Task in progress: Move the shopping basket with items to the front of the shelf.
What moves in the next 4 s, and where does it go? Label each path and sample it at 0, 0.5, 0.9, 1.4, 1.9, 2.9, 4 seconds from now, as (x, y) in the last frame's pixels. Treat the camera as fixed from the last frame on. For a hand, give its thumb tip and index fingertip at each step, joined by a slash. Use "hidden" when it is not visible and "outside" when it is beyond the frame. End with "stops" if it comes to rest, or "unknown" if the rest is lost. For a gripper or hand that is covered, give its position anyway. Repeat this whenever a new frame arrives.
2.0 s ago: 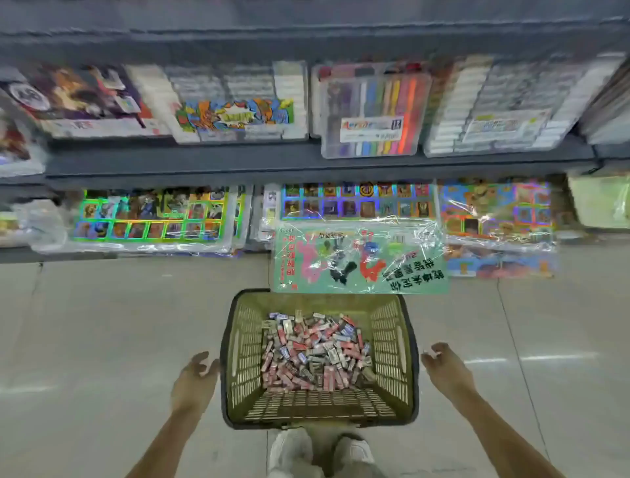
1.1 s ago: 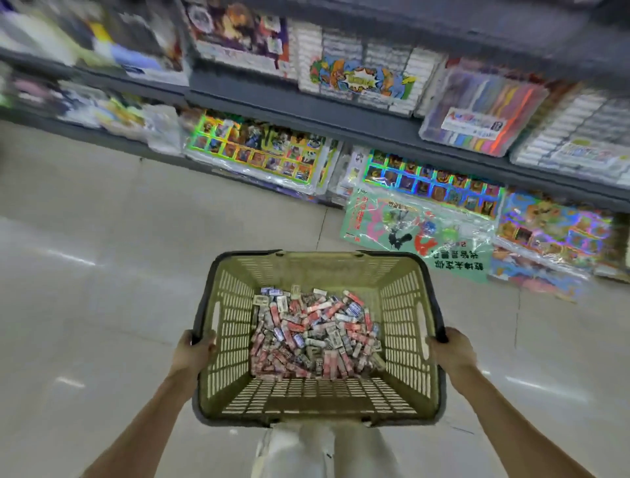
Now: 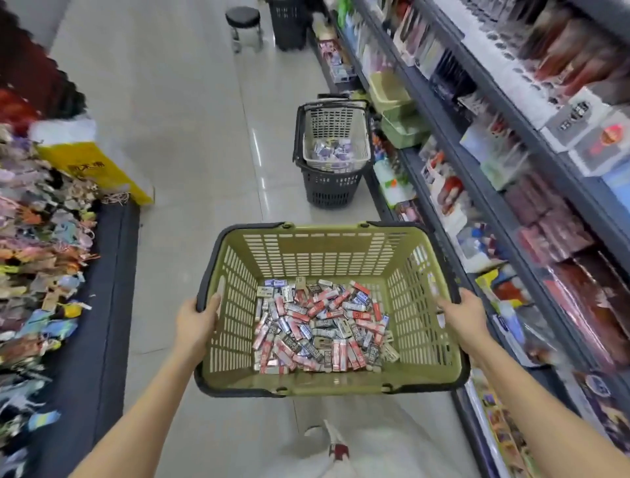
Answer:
olive green shopping basket: (330, 309) (274, 151) (229, 78) (226, 19) outside outside outside
left hand: (219, 295)/(219, 307) (185, 153)/(186, 162) (154, 68)/(154, 78) (167, 3)/(167, 10) outside outside outside
right hand: (435, 298)/(435, 301) (348, 130)/(349, 132) (293, 70)/(294, 69) (280, 15)/(290, 23) outside outside outside

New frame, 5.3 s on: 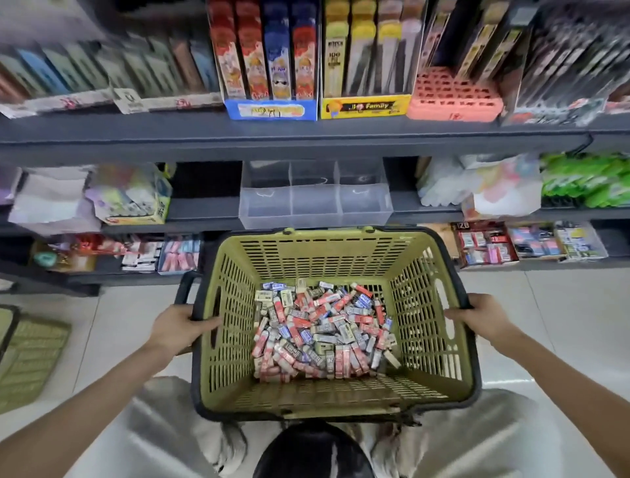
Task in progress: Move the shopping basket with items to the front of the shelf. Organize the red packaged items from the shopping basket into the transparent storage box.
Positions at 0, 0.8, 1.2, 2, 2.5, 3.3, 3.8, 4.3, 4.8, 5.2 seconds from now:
olive green shopping basket: (335, 323) (335, 324) (333, 322) (332, 308) stops
red-sleeved rectangular eraser: hidden hidden hidden hidden hidden (316, 289) (304, 288) (294, 288) (303, 286) (306, 292)
left hand: (223, 320)/(207, 331) (239, 262)/(219, 256) (243, 292)/(246, 276) (328, 312)/(318, 291) (329, 304)/(322, 285) (319, 288)/(325, 276) (315, 276)/(313, 279) (306, 274)/(309, 276) (321, 283)/(319, 282) (326, 295)/(322, 285)
right hand: (444, 317)/(450, 316) (420, 282)/(442, 287) (353, 305)/(352, 288) (333, 299)/(327, 289) (348, 286)/(352, 287) (315, 281)/(314, 279) (325, 280)/(320, 283) (351, 283)/(358, 291) (313, 288)/(313, 291) (362, 326)/(362, 310)

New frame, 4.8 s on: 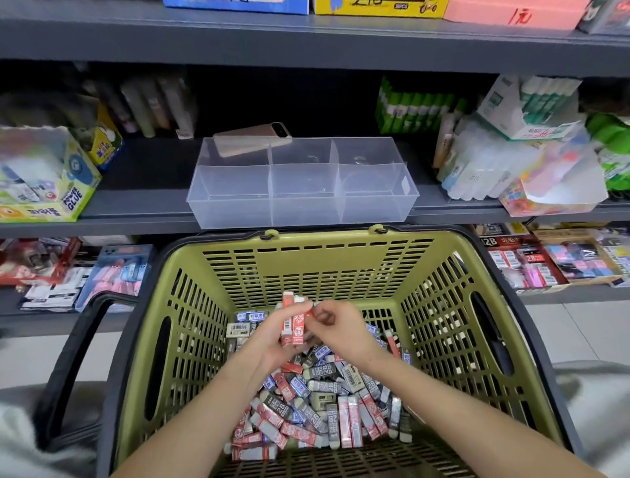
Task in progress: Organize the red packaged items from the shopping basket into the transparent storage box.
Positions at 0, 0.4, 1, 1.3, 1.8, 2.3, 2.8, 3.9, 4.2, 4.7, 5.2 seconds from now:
transparent divided storage box: (302, 182) (302, 182) (302, 182) (302, 182) (302, 182) (302, 182) (302, 182) (325, 194) (329, 186) stops
red-sleeved eraser with rounded tip: hidden hidden hidden hidden (350, 353) (350, 352) (350, 209) (325, 201) (306, 156) (292, 154) (238, 195)
red-sleeved eraser with rounded tip: hidden hidden hidden hidden (311, 292) (243, 251) (181, 205) (190, 152) (209, 155) (212, 161) (192, 163)
red-sleeved rectangular eraser: hidden hidden hidden hidden (297, 318) (232, 279) (174, 234) (194, 183) (213, 187) (217, 197) (203, 195)
red-sleeved rectangular eraser: (288, 315) (292, 327) (303, 336) (296, 325) (288, 288) (213, 249) (147, 200) (155, 155) (175, 162) (180, 167) (168, 175)
left hand: (316, 310)/(313, 310) (323, 329)/(317, 316) (326, 314)/(330, 324) (328, 323)/(324, 319) (322, 299)/(318, 277) (248, 254)/(243, 230) (189, 206)/(174, 182) (194, 150)/(174, 139) (211, 153)/(193, 142) (221, 165)/(202, 146) (197, 163)/(191, 163)
right hand: (303, 318)/(303, 324) (380, 381)/(377, 356) (324, 337)/(335, 332) (324, 336)/(321, 327) (353, 326)/(348, 330) (349, 358)/(350, 349) (345, 216)/(358, 215) (318, 205)/(327, 214) (301, 162)/(310, 171) (286, 158)/(300, 167) (233, 191)/(254, 185)

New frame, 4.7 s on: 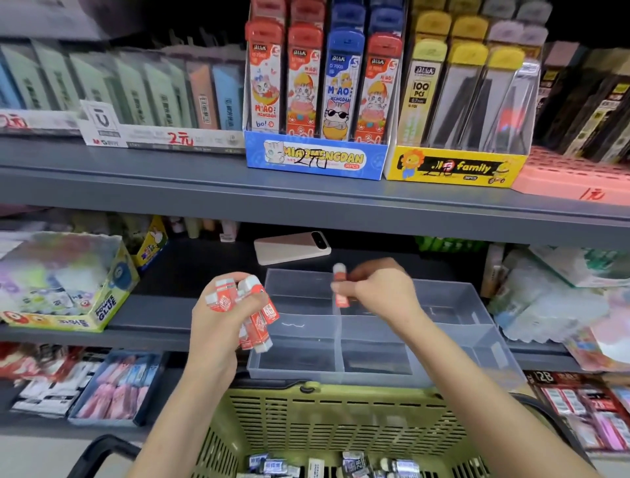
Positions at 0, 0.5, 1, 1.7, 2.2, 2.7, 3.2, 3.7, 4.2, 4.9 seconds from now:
red-sleeved eraser with rounded tip: (341, 286) (273, 311) (271, 313) (268, 316) (268, 316) (268, 316) (268, 316) (268, 316) (268, 316) hidden
red-sleeved eraser with rounded tip: (262, 300) (240, 296) (238, 298) (283, 314) stops
red-sleeved eraser with rounded tip: hidden hidden hidden (239, 308) (234, 302) (251, 290) (301, 301) (290, 314) stops
red-sleeved rectangular eraser: (258, 333) (240, 325) (240, 329) (234, 325) (232, 324) (230, 323) (225, 320) (229, 322) (278, 296) (343, 311)
red-sleeved rectangular eraser: hidden hidden hidden hidden hidden hidden hidden hidden (235, 318) (258, 316)
red-sleeved rectangular eraser: hidden hidden hidden hidden hidden hidden hidden hidden (220, 325) (249, 324)
red-sleeved rectangular eraser: (225, 298) (210, 301) (211, 301) (204, 302) (199, 301) (199, 302) (191, 304) (197, 304) (202, 303) (222, 296)
left hand: (267, 296)/(251, 277) (243, 293)/(235, 285) (248, 293)/(240, 284) (237, 295)/(234, 282) (234, 291)/(230, 281) (235, 288)/(233, 278) (226, 289)/(224, 281) (232, 291)/(229, 284) (232, 286)/(232, 285) (255, 300)/(257, 274)
right hand: (331, 285)/(345, 294) (267, 305)/(289, 297) (236, 303)/(246, 305) (289, 310)/(299, 305) (231, 309)/(247, 322) (260, 294)/(260, 311) (302, 293)/(306, 302) (275, 285)/(297, 298) (290, 292)/(290, 292) (347, 299)/(338, 294)

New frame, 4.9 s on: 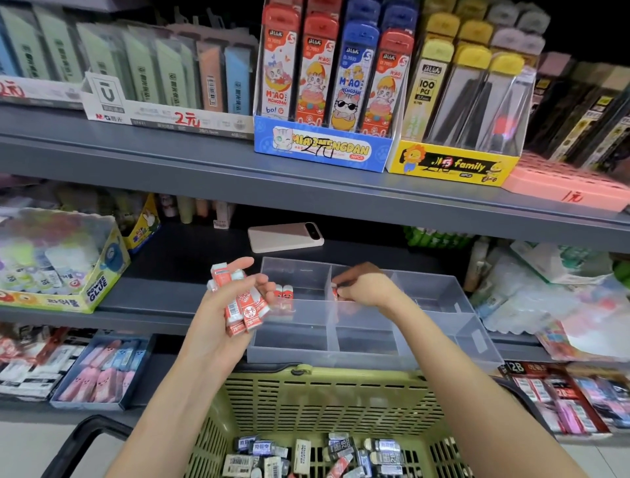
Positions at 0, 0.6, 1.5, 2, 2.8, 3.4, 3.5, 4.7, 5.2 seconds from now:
red-sleeved rectangular eraser: (258, 300) (266, 298) (371, 287) (343, 303) (346, 303) stops
red-sleeved rectangular eraser: (248, 307) (250, 308) (272, 322) (270, 321) (270, 309) (367, 294) (361, 296) hidden hidden
red-sleeved eraser with rounded tip: hidden hidden (269, 293) (267, 292) (271, 305) (275, 314) (275, 315) (274, 312) (313, 284)
red-sleeved rectangular eraser: (233, 315) (236, 315) (256, 328) (256, 328) (257, 325) (255, 324) (255, 325) (257, 327) (221, 303)
red-sleeved rectangular eraser: (222, 279) (227, 282) (252, 289) (251, 289) (244, 289) (244, 289) (244, 289) (245, 289) (201, 284)
left hand: (256, 283)/(257, 259) (260, 281)/(265, 259) (286, 303)/(290, 278) (285, 301)/(289, 278) (276, 281)/(285, 277) (277, 281)/(279, 283) (277, 281)/(280, 283) (274, 279)/(288, 281) (228, 259)/(223, 271)
right hand: (339, 289)/(330, 283) (271, 298)/(288, 310) (363, 281)/(390, 297) (341, 291)/(353, 303) (260, 327)/(268, 311) (364, 290)/(384, 297) (366, 295)/(376, 292) (267, 330)/(273, 317) (304, 274)/(321, 277)

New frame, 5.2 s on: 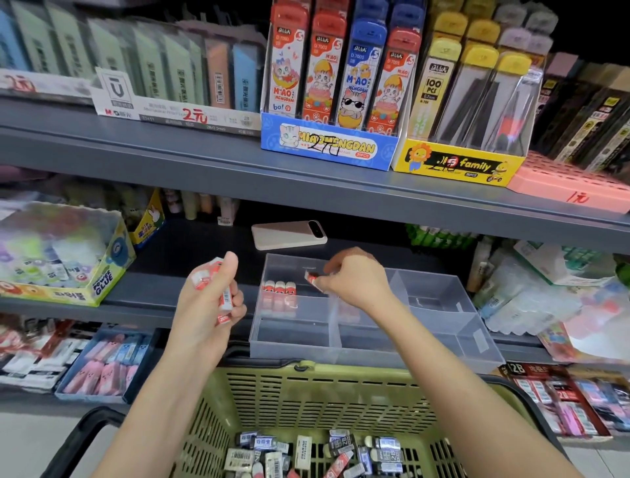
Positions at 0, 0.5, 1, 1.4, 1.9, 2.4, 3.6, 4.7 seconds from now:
transparent divided storage box: (370, 311) (370, 311) (370, 311) (370, 311) (370, 311) (370, 311) (365, 314) (380, 321)
red-sleeved eraser with rounded tip: (316, 281) (303, 298) hidden hidden hidden hidden hidden (319, 312)
red-sleeved rectangular eraser: (225, 299) (238, 286) (257, 283) (373, 276) (362, 299) hidden hidden (379, 318)
red-sleeved rectangular eraser: (206, 279) (214, 305) (216, 298) (246, 303) (299, 310) (336, 306) (388, 304) (404, 321)
left hand: (233, 254)/(228, 266) (235, 263)/(243, 264) (254, 261)/(248, 261) (243, 266)/(263, 273) (295, 289)/(307, 279) (322, 290)/(324, 274) (385, 293)/(387, 280) (313, 351)/(323, 347)
right hand: (308, 271)/(324, 275) (307, 284)/(320, 284) (254, 290)/(267, 290) (369, 268)/(377, 292) (373, 290)/(376, 288) (349, 297)/(349, 307) (447, 323)/(444, 326) (376, 461)/(369, 448)

